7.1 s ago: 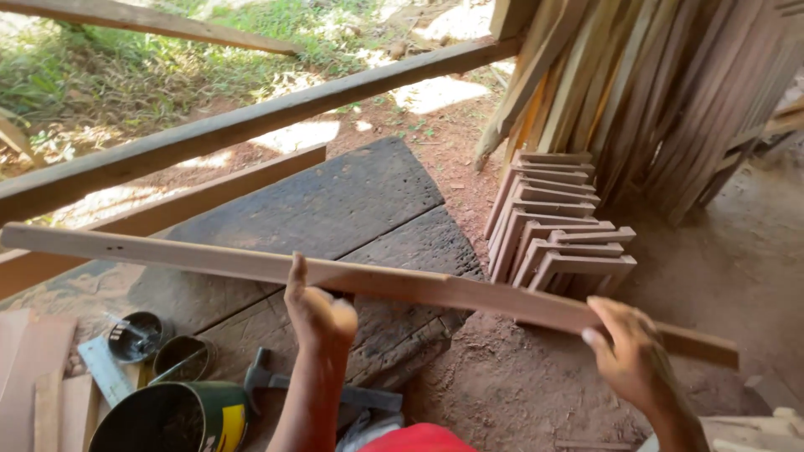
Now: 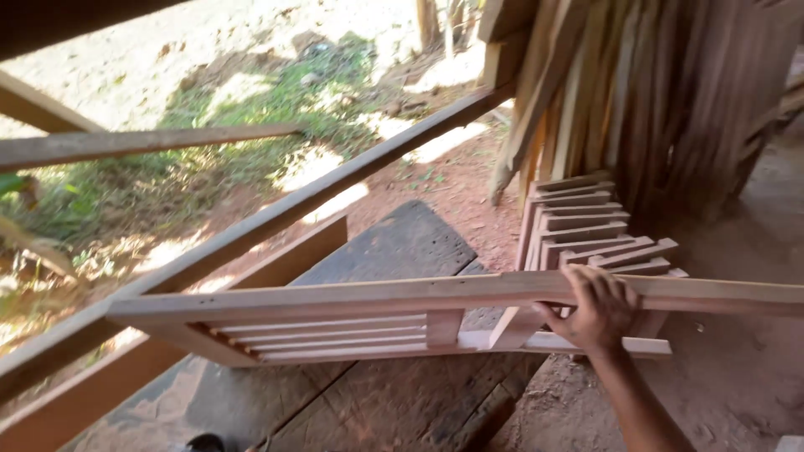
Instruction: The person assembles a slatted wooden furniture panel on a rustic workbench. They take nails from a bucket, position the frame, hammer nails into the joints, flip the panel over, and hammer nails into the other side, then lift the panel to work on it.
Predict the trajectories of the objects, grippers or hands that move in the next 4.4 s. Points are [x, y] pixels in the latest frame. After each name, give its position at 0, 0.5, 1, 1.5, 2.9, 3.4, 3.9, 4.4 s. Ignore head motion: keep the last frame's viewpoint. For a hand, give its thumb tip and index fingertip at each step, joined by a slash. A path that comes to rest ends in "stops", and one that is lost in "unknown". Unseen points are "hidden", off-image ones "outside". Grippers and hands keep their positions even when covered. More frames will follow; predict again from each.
slatted wooden chair frame: [440, 320] [455, 318] [453, 319] [453, 313] [455, 315] [455, 317] [447, 315] [440, 288]
claw hammer with black handle: hidden hidden hidden [482, 442] hidden hidden [503, 437] [506, 436]
right hand: [532, 305]/[567, 265] [461, 438]/[461, 409] unknown

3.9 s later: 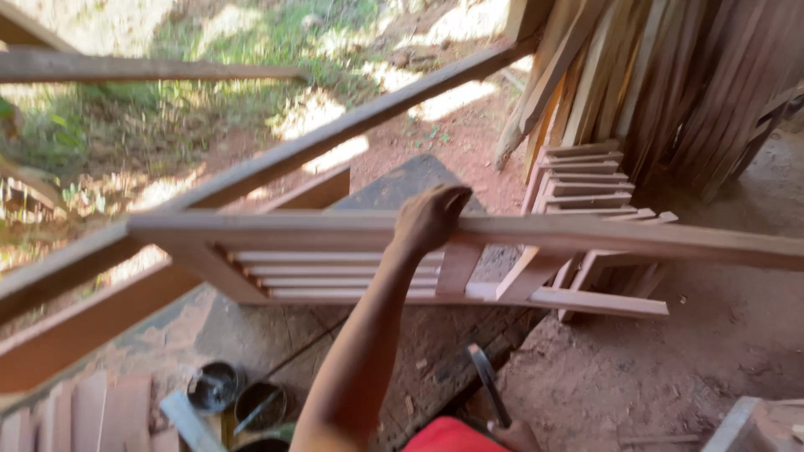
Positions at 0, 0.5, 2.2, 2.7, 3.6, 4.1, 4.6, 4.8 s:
slatted wooden chair frame: [457, 261] [448, 237] [464, 267] [465, 268] [460, 268] stops
claw hammer with black handle: [490, 387] [493, 385] [543, 331] [572, 298] [572, 268] [581, 219] outside [536, 235]
long metal nail: hidden hidden [444, 194] [458, 207] [465, 211] hidden hidden hidden
left hand: [465, 196]/[468, 190] [457, 156]/[454, 165] [459, 220]/[450, 216] [462, 223]/[456, 218] [458, 226]/[462, 224] [457, 226]/[456, 231] [458, 227]/[462, 225] [455, 227]/[454, 234]
right hand: [491, 426]/[500, 439] [492, 423]/[497, 426] [536, 393]/[538, 381] [561, 360]/[556, 356] [588, 340]/[585, 315] [610, 284]/[609, 270] [752, 271]/[756, 235] [581, 301]/[584, 291]

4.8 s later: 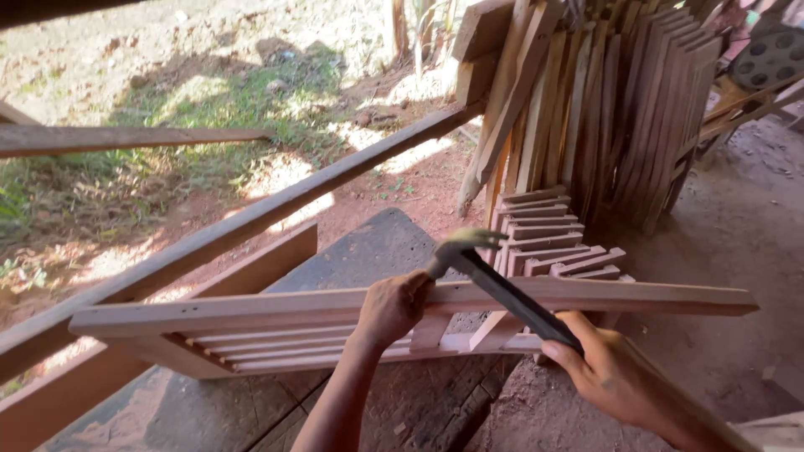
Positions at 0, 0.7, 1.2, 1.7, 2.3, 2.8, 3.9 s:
slatted wooden chair frame: [428, 326] [448, 332] [452, 329] [449, 331] [444, 334] [438, 334] [437, 334]
claw hammer with black handle: [500, 289] [571, 329] [573, 332] [572, 332] [760, 242] [593, 268] [539, 286]
left hand: [426, 284]/[425, 290] [468, 289]/[464, 288] [466, 289]/[462, 288] [465, 291]/[462, 290] [462, 293]/[465, 293] [457, 302]/[463, 292] [459, 300]/[462, 294]
right hand: [546, 348]/[548, 338] [608, 395]/[611, 384] [609, 397]/[612, 391] [609, 397]/[609, 390] [738, 348]/[707, 368] [643, 343]/[630, 327] [596, 347]/[596, 338]

